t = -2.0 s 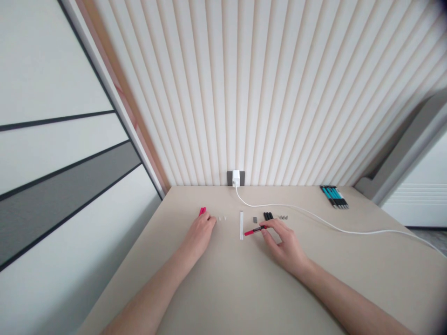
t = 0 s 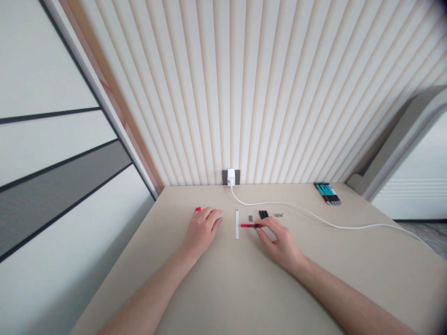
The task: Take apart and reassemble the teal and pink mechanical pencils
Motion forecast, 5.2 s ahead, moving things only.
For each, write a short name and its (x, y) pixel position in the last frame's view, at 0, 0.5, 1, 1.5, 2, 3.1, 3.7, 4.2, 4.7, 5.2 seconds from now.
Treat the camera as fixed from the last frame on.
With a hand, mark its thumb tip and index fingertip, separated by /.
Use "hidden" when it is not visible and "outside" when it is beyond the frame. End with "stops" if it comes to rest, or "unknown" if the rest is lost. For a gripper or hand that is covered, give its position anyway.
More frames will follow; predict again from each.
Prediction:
pink mechanical pencil barrel: (251, 225) (244, 233) (215, 211) (204, 215) (203, 218) stops
left hand: (220, 218)/(222, 215) (250, 258)/(250, 239) (217, 222)/(220, 215) (206, 224)/(207, 223) (190, 219)/(192, 220) (201, 220)/(194, 224) (193, 220)/(192, 224) (199, 220)/(193, 222) (195, 219)/(192, 222) (192, 219)/(191, 221)
right hand: (260, 230)/(254, 226) (252, 255)/(242, 249) (259, 248)/(246, 245) stops

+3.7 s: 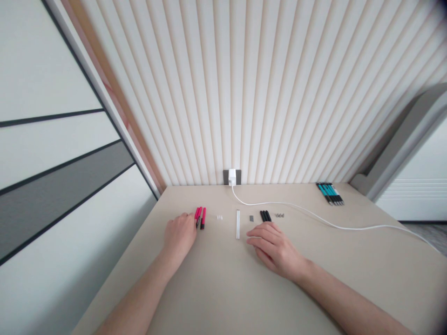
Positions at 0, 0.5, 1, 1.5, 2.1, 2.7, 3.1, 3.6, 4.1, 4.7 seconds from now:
left hand: (194, 219)/(193, 224) (199, 220)/(194, 222) (196, 218)/(193, 222) (193, 219)/(192, 220) (199, 218)/(194, 219) (198, 220)/(195, 220) (203, 220)/(200, 215) (207, 220)/(204, 210) (206, 221)/(208, 210) (204, 218)/(204, 211)

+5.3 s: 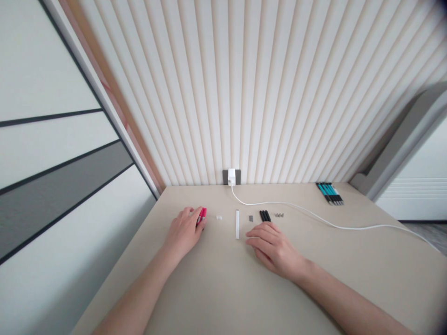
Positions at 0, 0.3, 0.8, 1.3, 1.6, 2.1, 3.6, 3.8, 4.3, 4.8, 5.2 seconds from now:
teal mechanical pencil: (323, 194) (323, 194) (323, 194) (323, 194) (325, 191) (323, 193) (236, 242) (237, 244) (235, 242) stops
left hand: (204, 220)/(203, 211) (209, 223)/(207, 210) (210, 225)/(209, 211) (208, 224)/(207, 210) (207, 224)/(208, 210) (211, 219)/(211, 206) (240, 245)/(242, 243) (239, 247)/(243, 242) (236, 244)/(239, 241) stops
right hand: (257, 248)/(247, 246) (256, 248)/(246, 246) (256, 248)/(246, 246) (304, 199)/(301, 194) (329, 202)/(330, 203) (333, 201)/(332, 204) (251, 241)/(255, 253) (249, 243)/(252, 250) (251, 240)/(249, 247) (250, 241)/(244, 243) (252, 239)/(245, 239)

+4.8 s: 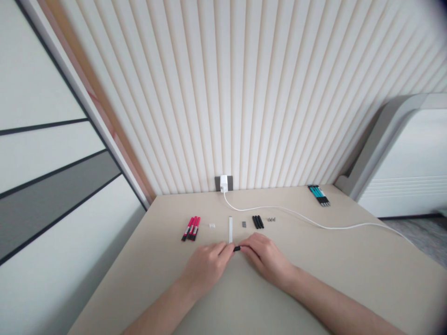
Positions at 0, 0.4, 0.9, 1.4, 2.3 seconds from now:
small metal pencil tip: (242, 248) (241, 245) (274, 209) (277, 217) (276, 219)
right hand: (243, 249)/(238, 251) (246, 247)/(239, 247) (278, 211)/(273, 212) (282, 218)/(275, 214) (279, 217)/(273, 211)

